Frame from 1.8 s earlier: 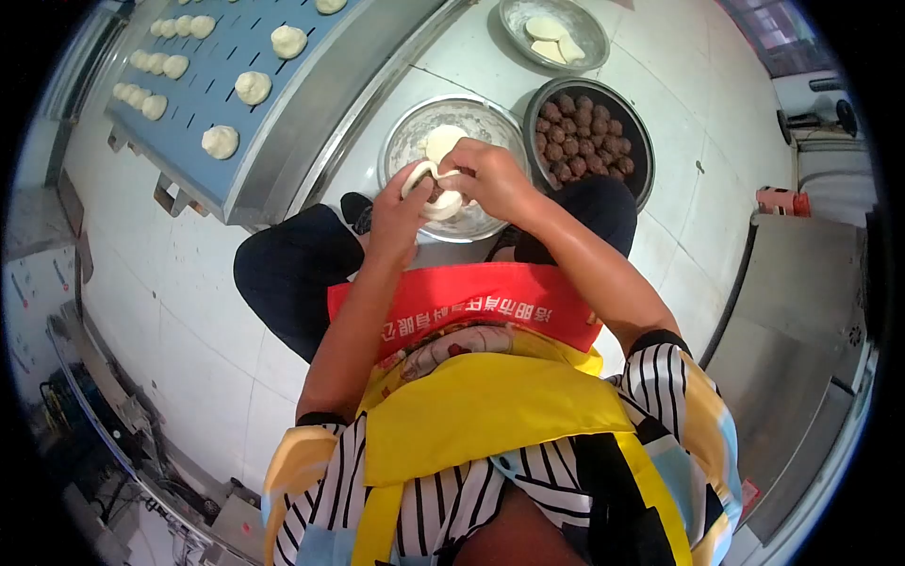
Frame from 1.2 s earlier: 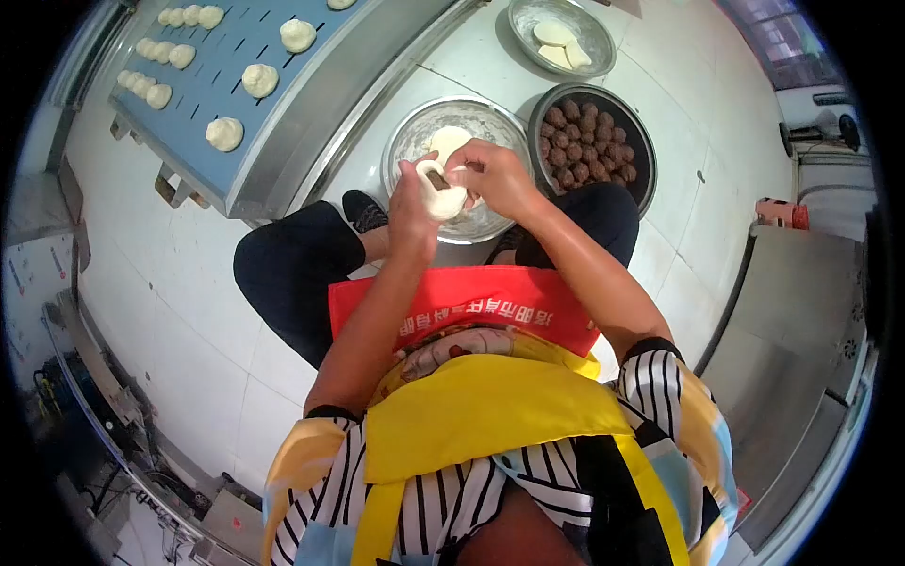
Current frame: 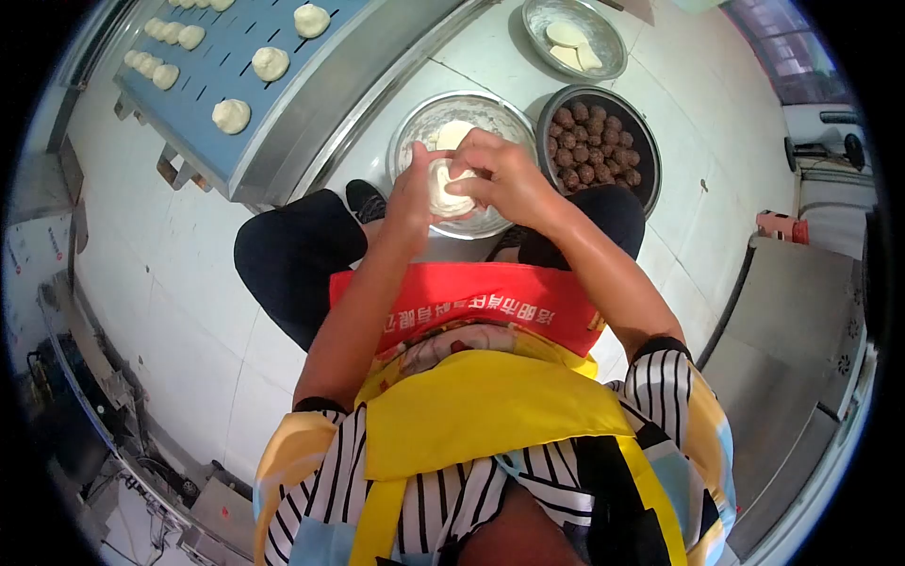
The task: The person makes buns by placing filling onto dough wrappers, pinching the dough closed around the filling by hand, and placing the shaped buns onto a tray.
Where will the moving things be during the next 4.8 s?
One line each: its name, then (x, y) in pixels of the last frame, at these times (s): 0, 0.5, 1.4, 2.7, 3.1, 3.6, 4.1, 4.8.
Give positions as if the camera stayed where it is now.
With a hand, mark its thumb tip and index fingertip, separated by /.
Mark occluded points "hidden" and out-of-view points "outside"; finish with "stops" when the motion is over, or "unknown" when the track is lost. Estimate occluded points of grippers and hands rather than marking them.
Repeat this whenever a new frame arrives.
white filled dough bun: (448, 191) (442, 196) (453, 179) stops
left hand: (414, 138)/(455, 155) (425, 129)/(458, 161) (434, 126)/(469, 150) (393, 129)/(448, 128) (401, 132)/(448, 129) (418, 136)/(453, 142) (402, 133)/(444, 138) (417, 134)/(451, 139)
right hand: (457, 191)/(456, 178) (438, 189)/(439, 154) (435, 177)/(432, 153) (423, 172)/(421, 135) (413, 167)/(419, 142) (418, 185)/(422, 168) (415, 178)/(415, 156) (424, 176)/(421, 167)

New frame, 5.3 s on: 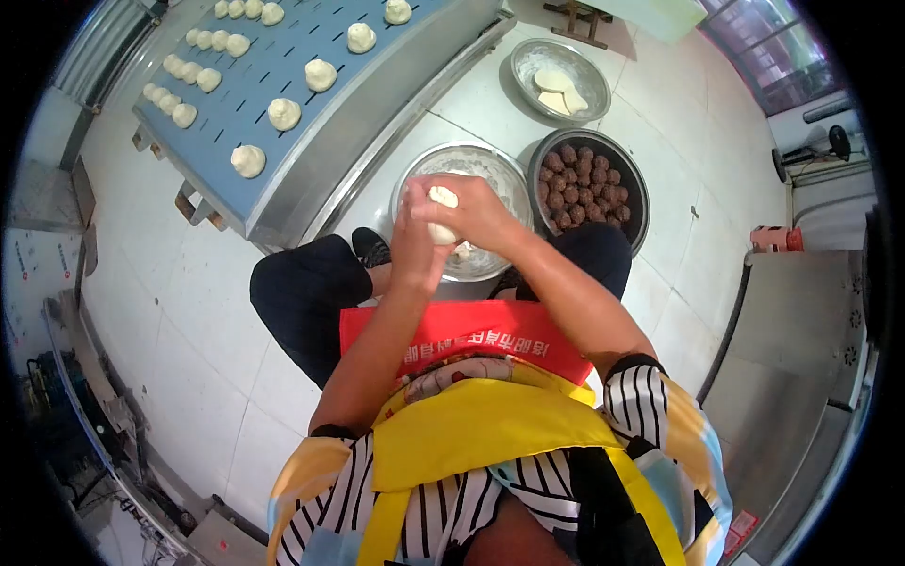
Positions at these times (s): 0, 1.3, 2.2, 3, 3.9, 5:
white filled dough bun: (443, 214) (425, 198) (430, 191) (452, 201) (444, 193) (429, 197)
left hand: (406, 183)/(435, 184) (385, 185)/(434, 171) (445, 196)/(434, 166) (394, 168)/(460, 173) (392, 157)/(454, 163) (382, 163)/(441, 164)
right hand: (414, 212)/(413, 193) (432, 186)/(442, 171) (477, 136)/(481, 149) (439, 240)/(443, 173) (421, 207)/(430, 164) (411, 228)/(418, 163)

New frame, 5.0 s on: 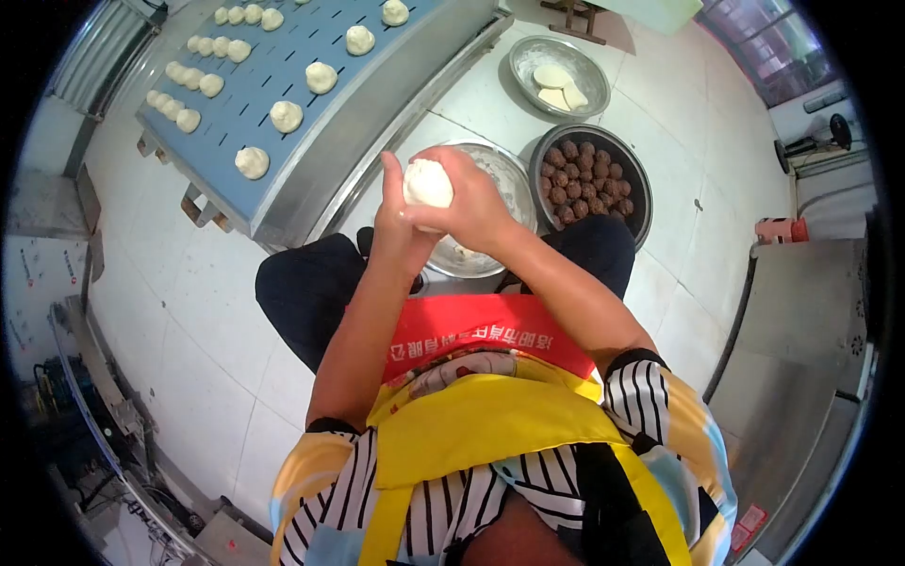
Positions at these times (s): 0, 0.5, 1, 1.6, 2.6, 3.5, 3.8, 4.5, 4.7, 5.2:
white filled dough bun: (427, 190) (433, 191) (456, 184) (445, 149) outside outside stops
left hand: (380, 158)/(439, 158) (383, 158)/(440, 152) (410, 149)/(467, 147) (420, 118)/(451, 123) (339, 143)/(315, 131) (336, 142)/(312, 136) (334, 147)/(310, 139) (332, 142)/(311, 138) stops
right hand: (410, 220)/(416, 157) (407, 219)/(412, 159) (436, 221)/(437, 144) (443, 167)/(431, 114) (448, 1)/outside (429, 5)/outside (432, 4)/outside (420, 9)/outside (420, 7)/outside (426, 7)/outside

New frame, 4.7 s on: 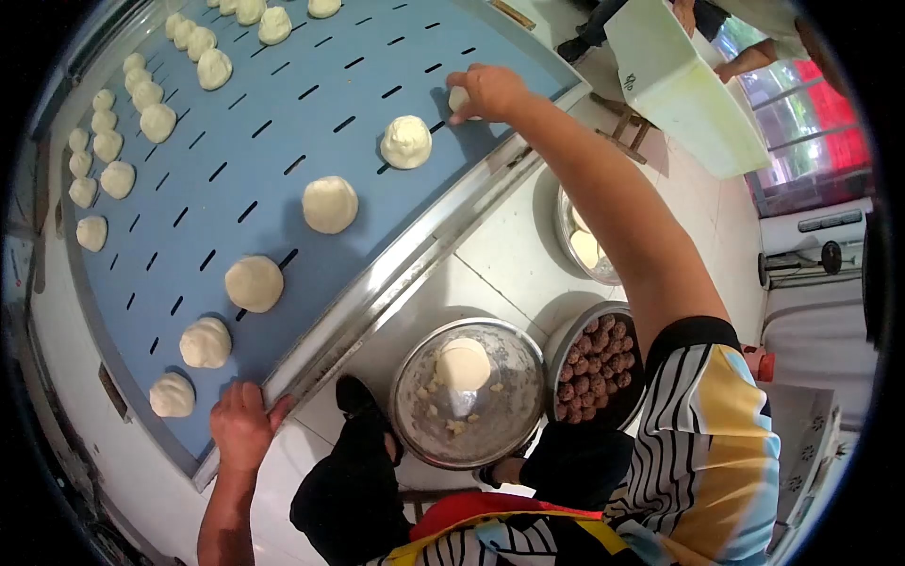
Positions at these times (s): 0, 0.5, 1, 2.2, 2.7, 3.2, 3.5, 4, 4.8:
round white dough wrapper: (462, 364) (462, 364) (462, 364) (442, 401) (492, 489) (488, 547) (501, 537) (506, 498) (462, 434)
left hand: (286, 401)/(256, 405) (286, 400)/(256, 406) (273, 402)/(243, 399) (258, 401)/(228, 398) (337, 564)/(343, 523) outside outside (523, 553)/(539, 508) (475, 437)/(483, 421)
right hand: (456, 116)/(445, 74) (465, 114)/(459, 70) (513, 250)/(515, 240) (445, 423)/(448, 414) (547, 548)/(535, 515) outside outside/(556, 556) (579, 542)/(585, 520) (596, 397)/(610, 391)

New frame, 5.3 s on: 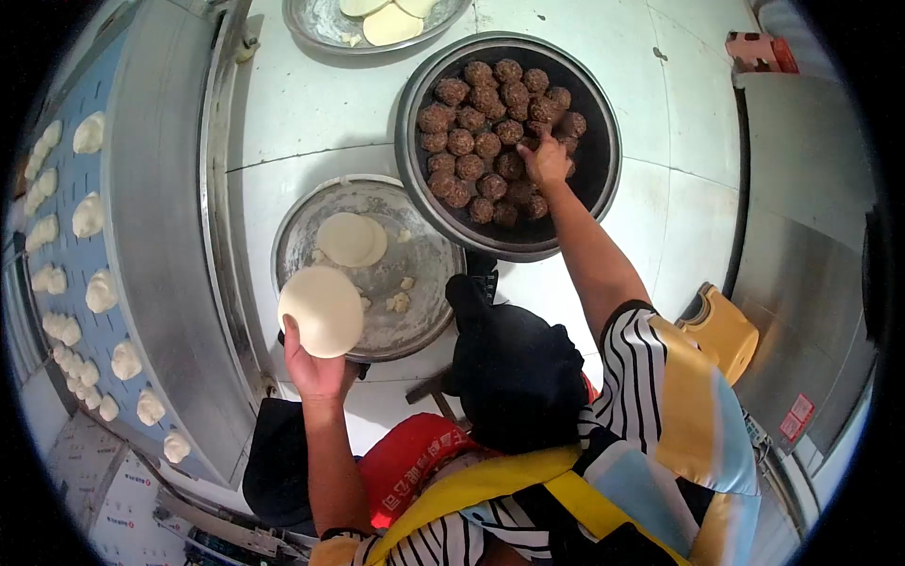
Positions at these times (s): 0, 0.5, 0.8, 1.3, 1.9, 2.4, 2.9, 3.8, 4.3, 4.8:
round white dough wrapper: (321, 311) (332, 295) (348, 299) (306, 467) (317, 528) (335, 516) (345, 516) (337, 507) (335, 497) (347, 498)
brown filling ball: (534, 153) (532, 153) (495, 186) (325, 502) (306, 526) (329, 517) (339, 512) (340, 495) (340, 490) (352, 488)
left hand: (285, 317)/(304, 289) (297, 300)/(319, 275) (305, 304)/(331, 274) (263, 473)/(277, 442) (286, 533)/(281, 503) (329, 532)/(306, 496) (339, 526)/(311, 489) (330, 507)/(305, 476) (328, 497)/(308, 473) (340, 496)/(327, 467)
right hand: (519, 150)/(542, 133) (529, 159)/(543, 135) (481, 210)/(484, 163) (351, 504)/(297, 501) (334, 531)/(290, 529) (315, 508)/(323, 500) (326, 510)/(328, 505) (340, 513)/(335, 503) (340, 494)/(340, 489) (352, 502)/(345, 497)

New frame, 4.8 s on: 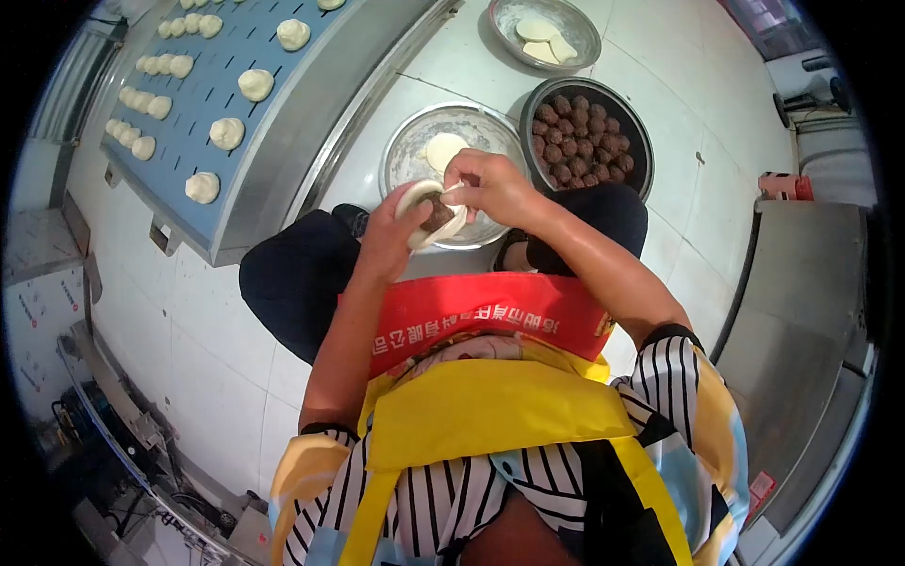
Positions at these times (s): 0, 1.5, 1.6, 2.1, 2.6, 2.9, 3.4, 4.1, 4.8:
brown filling ball: (436, 214) (434, 209) (437, 211) (432, 202) (426, 198) hidden hidden hidden hidden
left hand: (429, 204)/(429, 186) (435, 196)/(435, 184) (437, 197)/(440, 187) (436, 199)/(435, 183) (430, 198)/(427, 180) (427, 192)/(429, 171) (375, 167)/(423, 173) (393, 152)/(432, 178) (386, 155)/(432, 168)
right hand: (448, 199)/(449, 190) (450, 206)/(451, 194) (450, 208)/(450, 197) (447, 205)/(449, 195) (438, 206)/(440, 196) (439, 191)/(445, 182) (429, 209)/(428, 196) (422, 219)/(426, 203) (415, 226)/(417, 160)

